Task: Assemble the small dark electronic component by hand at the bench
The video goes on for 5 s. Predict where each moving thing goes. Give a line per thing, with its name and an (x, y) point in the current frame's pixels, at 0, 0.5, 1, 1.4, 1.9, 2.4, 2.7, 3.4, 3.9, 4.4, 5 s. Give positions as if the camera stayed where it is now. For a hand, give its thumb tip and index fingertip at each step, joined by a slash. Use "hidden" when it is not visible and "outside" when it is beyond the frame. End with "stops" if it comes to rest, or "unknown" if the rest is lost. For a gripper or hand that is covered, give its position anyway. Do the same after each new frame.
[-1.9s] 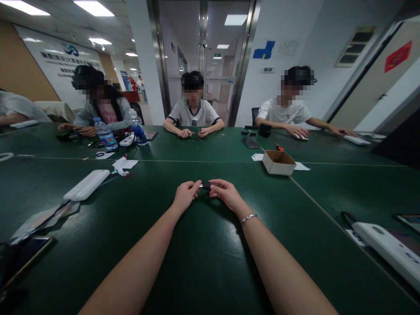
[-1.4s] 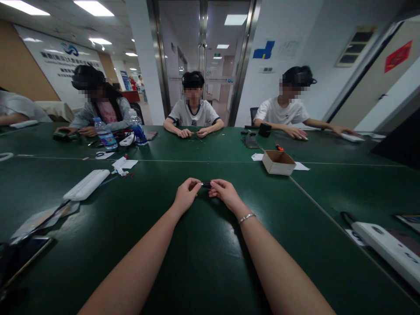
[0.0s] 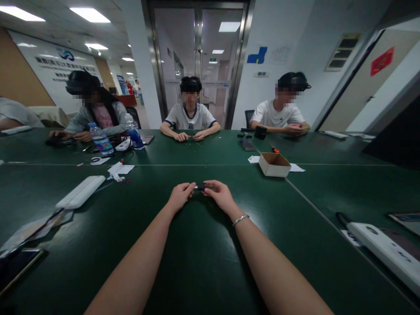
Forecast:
small black electronic component with metal tip: (201, 187) (200, 186) (198, 187) (198, 186) (205, 186) (209, 189) (207, 188) (208, 191) (207, 190) (207, 188) (205, 186)
left hand: (196, 183)/(193, 193) (195, 182)/(192, 194) (192, 179)/(188, 192) (192, 179)/(190, 191) (199, 189)/(200, 185) (204, 193)/(202, 192) (202, 192)/(200, 190) (204, 193)/(203, 191) (203, 193)/(204, 189) (202, 192)/(202, 188) (201, 189)/(200, 186)
right hand: (204, 191)/(204, 183) (205, 191)/(204, 183) (202, 192)/(200, 185) (201, 190)/(202, 184) (209, 181)/(209, 186) (213, 179)/(209, 183) (208, 182)/(210, 188) (210, 189)/(211, 188) (209, 189)/(210, 190) (209, 186)/(210, 191) (209, 188)/(209, 186)

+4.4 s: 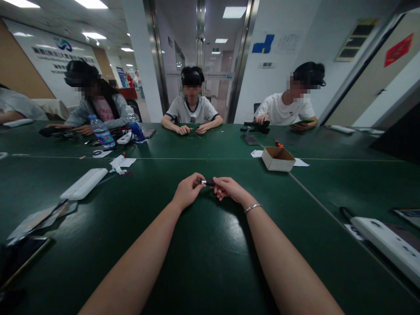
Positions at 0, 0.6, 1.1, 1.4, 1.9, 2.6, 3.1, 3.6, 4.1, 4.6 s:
left hand: (204, 185)/(205, 182) (203, 183)/(202, 180) (204, 183)/(203, 180) (206, 185)/(205, 183) (206, 185)/(206, 183) (204, 184)/(203, 182) (203, 182)/(202, 183) (204, 182)/(201, 184) (204, 181)/(201, 185) (202, 178)/(198, 190)
right hand: (211, 179)/(212, 185) (211, 181)/(211, 180) (210, 180)/(211, 183) (211, 176)/(214, 189) (210, 174)/(215, 190) (209, 183)/(208, 176) (209, 182)/(208, 174) (209, 184)/(208, 175) (209, 182)/(207, 176) (207, 187)/(206, 181)

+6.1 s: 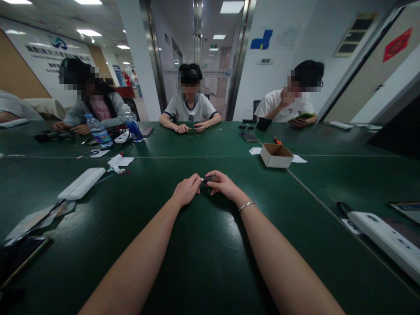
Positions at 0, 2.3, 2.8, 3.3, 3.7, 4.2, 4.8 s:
small black electronic component with metal tip: (206, 179) hidden (186, 176) (209, 173) (206, 171) stops

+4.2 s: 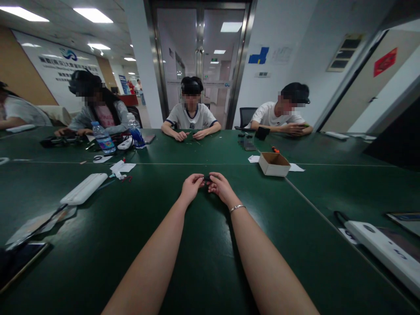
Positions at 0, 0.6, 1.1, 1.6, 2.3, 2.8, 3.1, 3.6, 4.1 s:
left hand: (204, 178)/(204, 176) (199, 177)/(200, 173) (200, 177)/(199, 174) (199, 176)/(198, 173) (198, 175)/(199, 173) (198, 174)/(199, 177) (198, 173)/(197, 183) (197, 174)/(197, 186) (194, 174)/(196, 187)

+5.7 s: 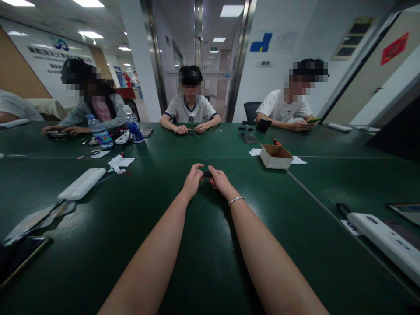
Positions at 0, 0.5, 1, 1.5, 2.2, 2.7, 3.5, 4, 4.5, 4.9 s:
right hand: (207, 165)/(210, 178) (208, 164)/(211, 177) (207, 170)/(207, 174) (206, 174)/(205, 168) stops

